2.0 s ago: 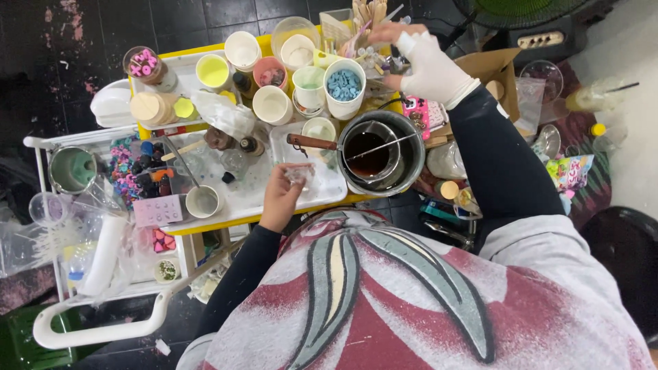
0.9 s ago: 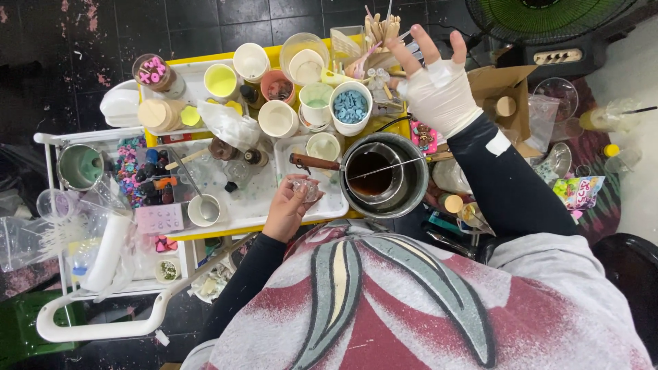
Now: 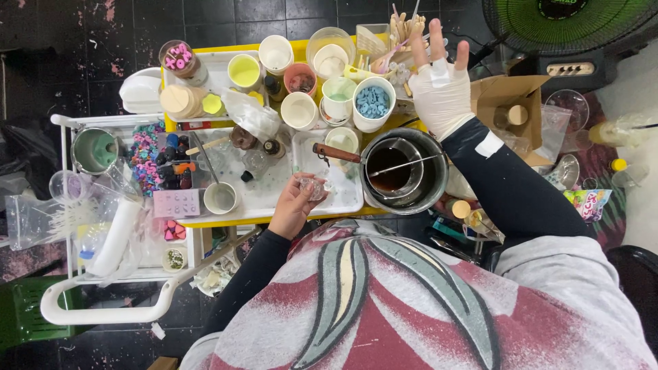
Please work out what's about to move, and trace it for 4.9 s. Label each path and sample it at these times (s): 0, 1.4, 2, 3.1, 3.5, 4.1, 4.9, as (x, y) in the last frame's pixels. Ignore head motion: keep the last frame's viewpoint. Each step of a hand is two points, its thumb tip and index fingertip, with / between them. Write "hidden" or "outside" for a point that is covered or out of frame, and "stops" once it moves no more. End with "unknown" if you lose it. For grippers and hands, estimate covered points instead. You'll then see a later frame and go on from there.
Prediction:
silver craft knife: hidden (477, 86) (391, 209) (256, 201) (272, 196) (310, 204) (325, 208)
clear gel wax chunk: (313, 188) (313, 197) (300, 206) (231, 220) (238, 217) (275, 212) (266, 212)
left hand: (309, 184)/(312, 177) (308, 188)/(313, 184) (284, 194)/(302, 193) (233, 224)/(234, 208) (252, 226)/(235, 208) (284, 226)/(284, 202) (278, 219)/(275, 200)
right hand: (422, 71)/(427, 67) (548, 96)/(538, 95) (388, 222)/(367, 207) (252, 206)/(269, 207) (265, 208)/(270, 197) (289, 211)/(294, 199) (300, 216)/(300, 206)

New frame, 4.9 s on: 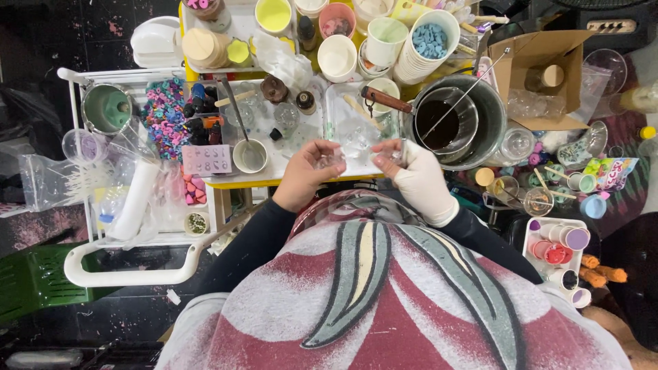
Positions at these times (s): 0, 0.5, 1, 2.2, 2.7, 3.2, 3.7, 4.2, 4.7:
silver craft knife: (404, 152) (434, 153) (402, 148) (367, 160) (368, 162) (367, 160) (364, 161) (365, 163) (395, 157)
clear gel wax chunk: (329, 161) (409, 167) (370, 162) (345, 146) (350, 144) (347, 144) (346, 146) (346, 151) (352, 155)
left hand: (343, 168)/(338, 149) (350, 121)/(349, 108) (351, 158)/(363, 141) (346, 157)/(346, 134) (349, 156)/(349, 132) (347, 156)/(349, 133) (346, 158)/(347, 135) (343, 158)/(336, 129) (347, 165)/(346, 134)
right hand: (376, 161)/(374, 151) (405, 161)/(410, 155) (374, 164)/(374, 159) (376, 177)/(371, 161) (376, 177)/(373, 165) (374, 172)/(372, 164) (373, 172)/(370, 164) (375, 177)/(368, 170) (395, 170)/(386, 170)

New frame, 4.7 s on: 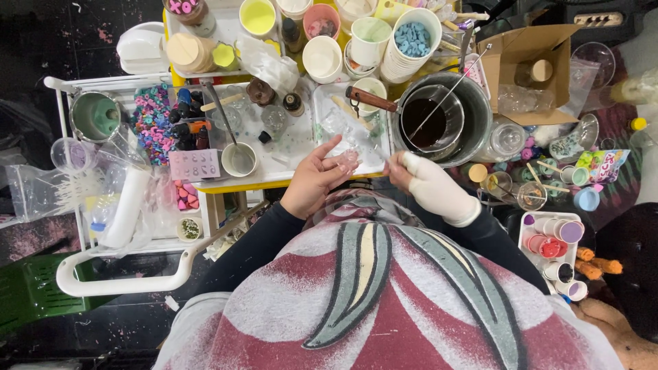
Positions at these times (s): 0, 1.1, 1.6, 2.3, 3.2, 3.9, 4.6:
silver craft knife: (391, 159) (396, 145) (404, 136) (405, 155) (359, 143) (355, 126) (371, 163)
clear gel wax chunk: (347, 158) (359, 171) (361, 168) (332, 166) (325, 171) (325, 172) (343, 155)
left hand: (343, 168)/(341, 138) (352, 167)/(360, 143) (357, 170)/(367, 154) (328, 160)/(341, 150) (327, 174)/(330, 154) (330, 178)/(331, 163) (342, 163)/(341, 140)
right hand: (390, 172)/(382, 173) (365, 164)/(385, 159) (368, 159)/(388, 155) (370, 166)/(392, 162) (353, 161)/(367, 137) (360, 141)/(361, 122) (373, 179)/(374, 170)

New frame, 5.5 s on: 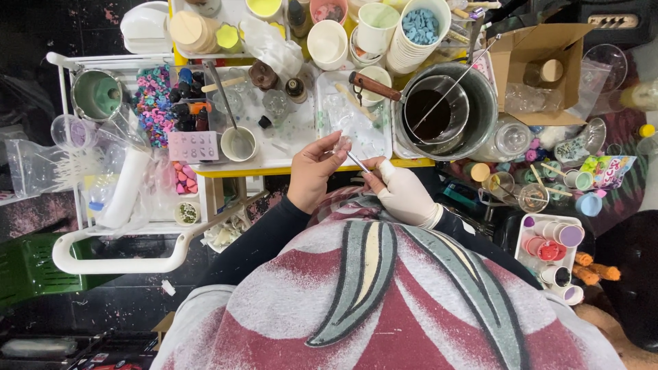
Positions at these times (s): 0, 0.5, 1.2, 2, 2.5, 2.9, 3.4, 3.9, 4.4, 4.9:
silver craft knife: (359, 162) (358, 163) (356, 159) (386, 149) (410, 145) (364, 141) (393, 154) (474, 144) (465, 143) (448, 142)
clear gel wax chunk: (342, 145) (344, 146) (344, 143) (358, 158) (345, 158) (344, 146) hidden hidden hidden hidden
left hand: (342, 155)/(340, 134) (340, 154)/(328, 124) (337, 151)/(308, 125) (350, 158)/(341, 132) (346, 159)/(344, 136) (343, 162)/(342, 135) (346, 164)/(348, 152) (388, 159)/(383, 147) (373, 153)/(388, 136) (371, 155)/(389, 139)
right hand: (366, 177)/(365, 166) (364, 175)/(363, 167) (363, 172)/(363, 166) (354, 160)/(379, 159) (374, 154)/(396, 156) (354, 159)/(366, 152) (378, 158)/(384, 156) (436, 159)/(450, 169) (430, 157)/(444, 166) (416, 155)/(430, 165)

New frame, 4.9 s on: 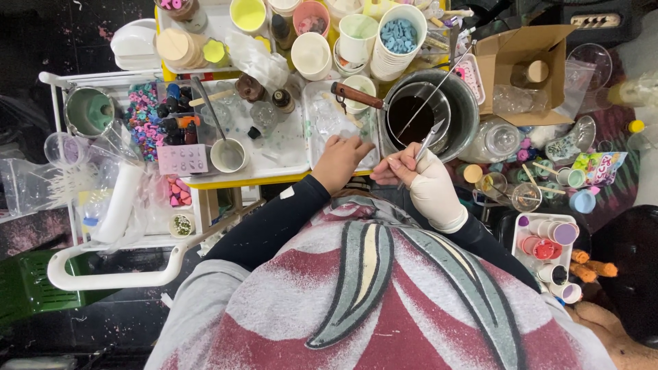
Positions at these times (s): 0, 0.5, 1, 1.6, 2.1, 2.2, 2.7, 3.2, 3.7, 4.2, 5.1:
silver craft knife: (426, 144) (393, 152) (349, 155) (346, 161) (342, 159) (341, 160) (340, 158) (346, 163) (364, 150) (363, 147) (411, 133)
clear gel wax chunk: (350, 137) (332, 148) (328, 148) (327, 140) (326, 143) (326, 143) (327, 142) (326, 148) (340, 159) (337, 162) (335, 163)
left hand: (357, 160)/(373, 143) (328, 149)/(329, 129) (317, 151)/(325, 140) (325, 149)/(326, 131) (329, 153)/(323, 127) (328, 152)/(320, 126) (328, 152)/(307, 121) (323, 153)/(314, 128) (336, 167)/(333, 135) (338, 169)/(339, 152) (343, 167)/(344, 159)
right hand: (396, 158)/(410, 167) (371, 173)/(385, 174) (350, 170)/(353, 179) (353, 173)/(346, 176) (347, 171)/(343, 174) (346, 171)/(342, 174) (345, 170)/(342, 174) (363, 174)/(358, 184) (340, 165)/(360, 159) (339, 157)/(356, 158) (374, 154)/(397, 153)

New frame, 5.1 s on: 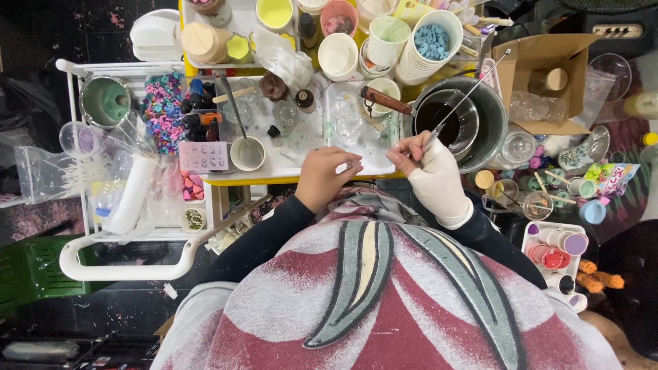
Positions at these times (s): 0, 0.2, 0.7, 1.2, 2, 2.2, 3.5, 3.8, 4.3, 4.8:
silver craft knife: (432, 139) (430, 147) (408, 148) (431, 141) (420, 164) (422, 164) (389, 152) (406, 133) (396, 153) (366, 162)
clear gel wax chunk: hidden hidden hidden hidden (336, 93) (334, 92) (360, 169) (353, 159) (348, 152) (350, 144)
left hand: (358, 169)/(359, 160) (359, 168)/(360, 154) (371, 184)/(376, 157) (359, 166)/(362, 153) (342, 116)/(344, 92) (346, 120)/(343, 90) (359, 184)/(346, 148) (355, 174)/(353, 143) (348, 152)/(353, 137) (349, 148)/(351, 127)
right hand: (392, 157)/(415, 158) (392, 166)/(417, 166) (374, 178)/(399, 167) (400, 157)/(418, 164) (403, 172)/(403, 180) (405, 172)/(406, 180) (361, 175)/(383, 163) (367, 159)/(391, 153) (379, 164)/(389, 164) (375, 179)/(367, 175)

